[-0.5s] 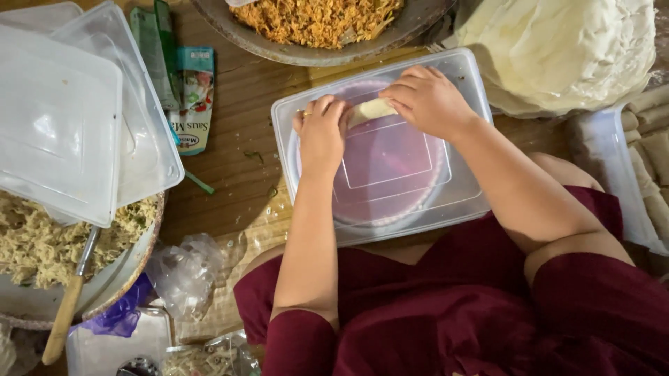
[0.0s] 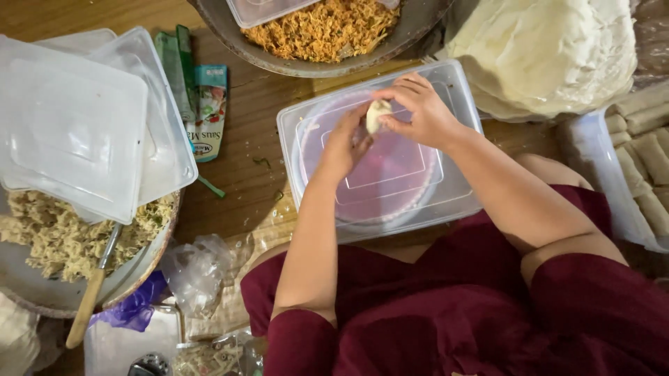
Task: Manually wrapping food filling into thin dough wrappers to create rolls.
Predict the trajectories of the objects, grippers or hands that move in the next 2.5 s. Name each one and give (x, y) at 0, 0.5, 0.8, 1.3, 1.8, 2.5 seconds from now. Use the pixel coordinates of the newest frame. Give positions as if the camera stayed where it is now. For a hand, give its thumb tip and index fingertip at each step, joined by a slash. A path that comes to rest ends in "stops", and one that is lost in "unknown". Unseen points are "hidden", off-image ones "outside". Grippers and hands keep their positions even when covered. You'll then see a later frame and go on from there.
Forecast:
pale dough-wrapped spring roll: (376, 115) (396, 191) (455, 162) outside (659, 175) hidden
left hand: (375, 140)/(371, 106) (334, 182)/(394, 164) (431, 231)/(475, 167) (309, 215)/(306, 206) (293, 215)/(290, 208) (275, 224)/(270, 217)
right hand: (379, 119)/(375, 96) (407, 249)/(402, 164) (459, 187)/(449, 166) outside (663, 181)/(666, 168) (509, 96)/(503, 69)

